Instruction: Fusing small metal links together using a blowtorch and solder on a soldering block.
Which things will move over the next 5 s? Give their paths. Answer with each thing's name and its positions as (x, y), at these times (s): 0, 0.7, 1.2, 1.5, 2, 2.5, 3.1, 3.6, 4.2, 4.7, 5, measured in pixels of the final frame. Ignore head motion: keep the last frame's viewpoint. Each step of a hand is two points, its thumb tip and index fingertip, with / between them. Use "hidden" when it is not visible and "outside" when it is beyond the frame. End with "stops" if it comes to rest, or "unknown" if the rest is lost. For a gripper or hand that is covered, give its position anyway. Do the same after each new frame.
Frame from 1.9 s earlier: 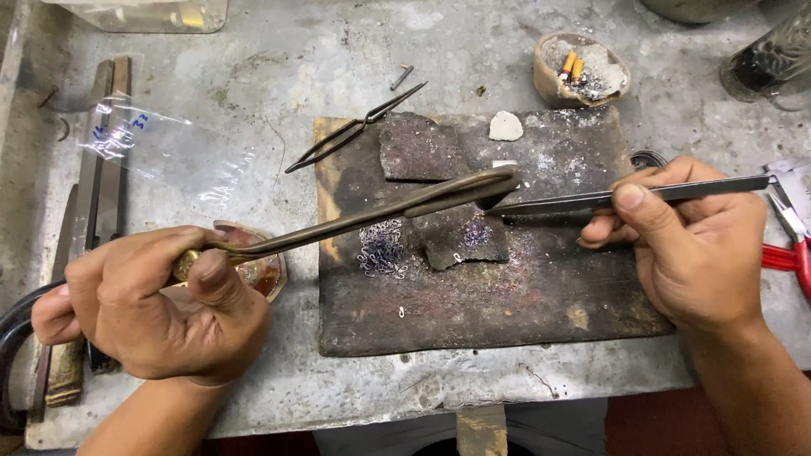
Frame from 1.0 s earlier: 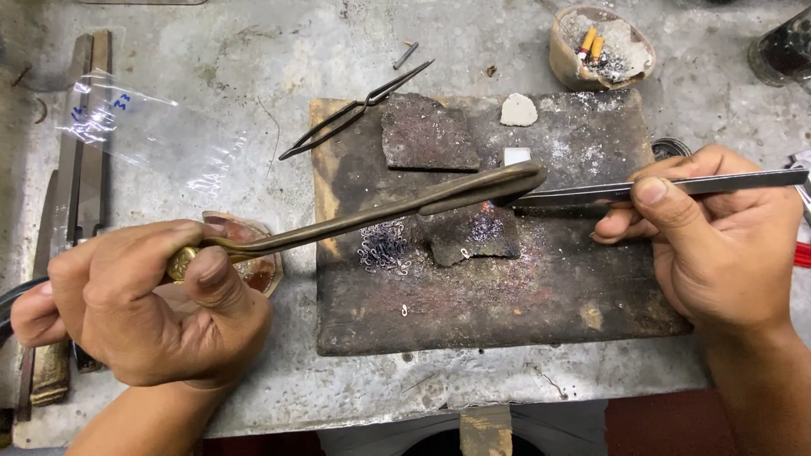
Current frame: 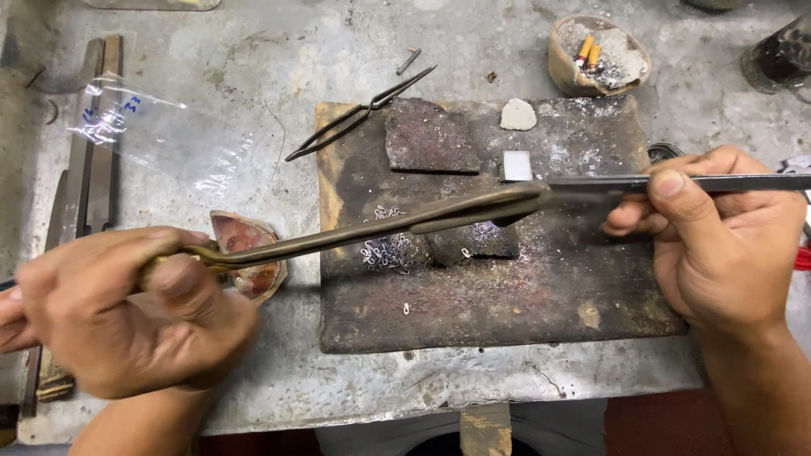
brass blowtorch: (327, 238) (313, 228) (295, 222) (289, 237) (299, 257) (302, 253) (312, 268) (316, 264) (314, 260) (312, 254) (316, 265)
long steel tweezers: (672, 184) (665, 174) (678, 199) (578, 353) (563, 358) (557, 357) stops
left hand: (165, 256)/(167, 242) (121, 255)/(151, 243) (102, 236)/(140, 237) (90, 235)/(106, 261) (138, 250)/(159, 264) (144, 248)/(152, 252) (122, 280)/(124, 263) (132, 271)/(133, 261) (124, 267)/(123, 262) (114, 260)/(119, 258) (128, 271)/(127, 261)
right hand: (664, 177)/(694, 181) (647, 164)/(656, 174) (686, 202)/(697, 199) (609, 395)/(581, 335) (582, 379)/(571, 349) (599, 392)/(568, 341) (594, 393)/(567, 340) (591, 392)/(566, 336) (573, 380)/(571, 363) stops

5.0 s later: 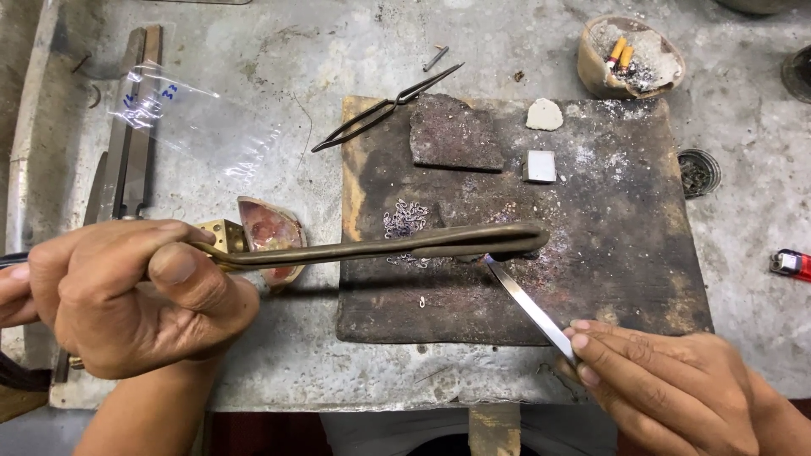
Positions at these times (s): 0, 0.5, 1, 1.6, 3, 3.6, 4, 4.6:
left hand: (172, 245)/(169, 237) (171, 246)/(166, 237) (173, 240)/(171, 235) (170, 240)/(171, 235) (179, 249)/(185, 232) stops
right hand: (593, 384)/(588, 368) (591, 380)/(583, 349) (582, 381)/(586, 373) (585, 379)/(584, 359) (591, 385)/(580, 341) (583, 374)/(583, 351) (589, 379)/(582, 347) (577, 375)/(583, 368)

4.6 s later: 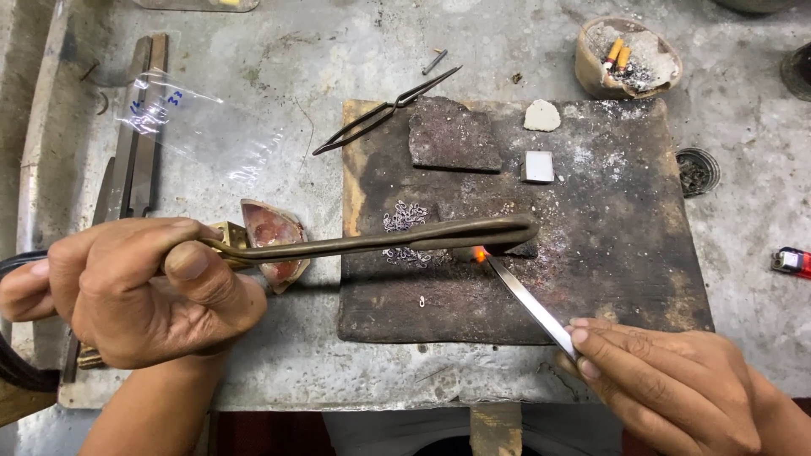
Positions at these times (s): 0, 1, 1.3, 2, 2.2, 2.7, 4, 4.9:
brass blowtorch: (342, 244) (345, 250) (345, 247) (345, 244) (344, 244) (315, 204) (319, 206) (341, 241)
left hand: (179, 245)/(186, 231) (191, 252)/(190, 231) (187, 249)/(192, 232) (187, 237)/(190, 237) (186, 234)/(195, 238) (126, 217)/(150, 233) (139, 206)/(166, 229) (169, 232)/(174, 238)
right hand: (577, 374)/(583, 366) (574, 373)/(591, 373) (579, 370)/(591, 376) (582, 375)/(598, 371) (574, 370)/(591, 372) (574, 369)/(590, 374) (583, 372)/(583, 347) (589, 377)/(585, 358)

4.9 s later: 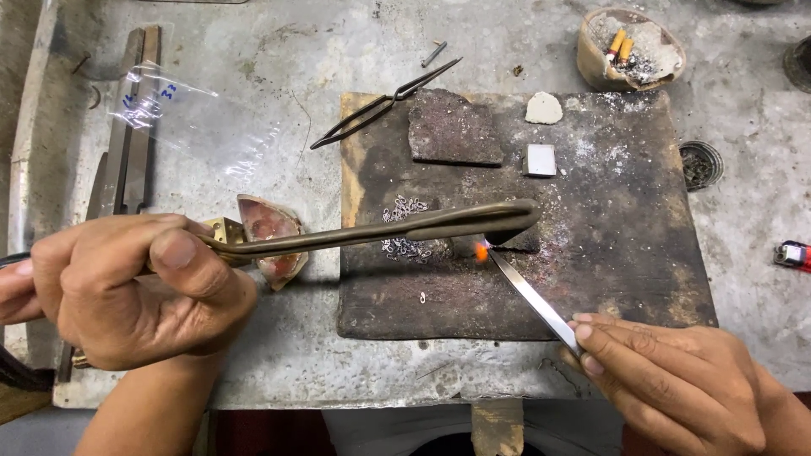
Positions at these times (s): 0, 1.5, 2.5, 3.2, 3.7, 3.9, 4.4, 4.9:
brass blowtorch: (340, 237) (288, 156) (203, 171) (204, 176) (208, 177) (211, 173) (255, 178) (304, 218)
long steel tweezers: (579, 347) (579, 348) (513, 351) (566, 335) (565, 323) (568, 328) (646, 299) (644, 298)
small silver link: (423, 298) (423, 298) (423, 298) (423, 298) (424, 296) (423, 298) (486, 243) (484, 242)
left hand: (163, 228)/(168, 234) (78, 189)/(114, 202) (32, 187)/(88, 194) (28, 195)/(86, 203) (21, 197)/(86, 199) (27, 196)/(94, 203) (69, 194)/(118, 209) (143, 217)/(162, 232)
right hand: (591, 373)/(587, 354) (584, 374)/(600, 374) (528, 376)/(534, 353) (548, 346)/(580, 341) (548, 332)/(582, 331) (552, 332)/(585, 337) (630, 295)/(680, 312) (624, 299)/(661, 298)

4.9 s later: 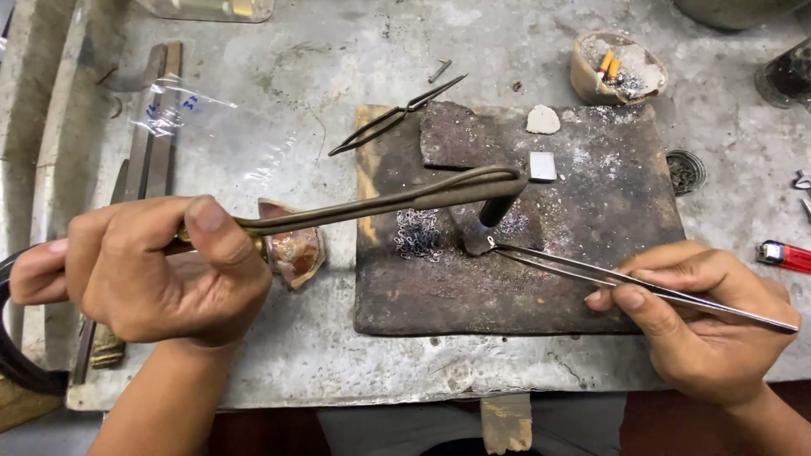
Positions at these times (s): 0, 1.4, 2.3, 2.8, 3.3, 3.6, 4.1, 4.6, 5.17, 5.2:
brass blowtorch: (332, 214) (351, 195) (374, 238) (373, 244) (371, 241) (370, 235) (359, 226) (344, 202) stops
long steel tweezers: (640, 289) (679, 274) (664, 211) (656, 216) (653, 216) (652, 216) (656, 216) (686, 180) (677, 180) (676, 180)
left hand: (195, 209)/(202, 226) (200, 189)/(204, 203) (252, 232)/(245, 231) (245, 245)/(234, 233) (244, 240)/(236, 231) (241, 231)/(234, 227) (229, 222)/(219, 222) (188, 202)/(192, 204) (188, 202)/(204, 214) (188, 201)/(206, 214)
right hand: (622, 290)/(655, 287) (670, 284)/(676, 270) (657, 203)/(655, 210) (648, 204)/(656, 218) (643, 205)/(647, 219) (643, 204)/(647, 220) (649, 199)/(647, 231) (657, 165)/(691, 175) (644, 168)/(682, 176) (644, 168)/(681, 176)

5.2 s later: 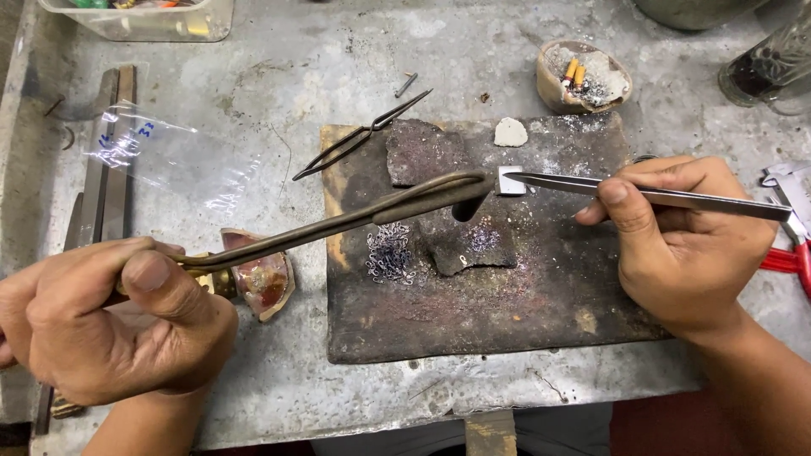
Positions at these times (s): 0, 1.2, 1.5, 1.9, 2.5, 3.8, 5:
brass blowtorch: (307, 233) (327, 238) (332, 240) (331, 238) (327, 237) (334, 248) (326, 242)
long steel tweezers: (640, 194) (623, 207) (620, 208) (657, 207) (667, 223) (620, 197) (652, 184)
left hand: (129, 252)/(156, 258) (188, 250)/(193, 242) (195, 250)/(202, 247) (196, 253)/(201, 247) (192, 251)/(187, 242) (198, 255)/(207, 256) (195, 254)/(196, 253)
right hand: (609, 182)/(645, 191) (604, 194)/(637, 211) (607, 199)/(647, 205) (676, 197)/(700, 190) (678, 205)/(707, 208) (609, 180)/(629, 199) (621, 165)/(658, 181)

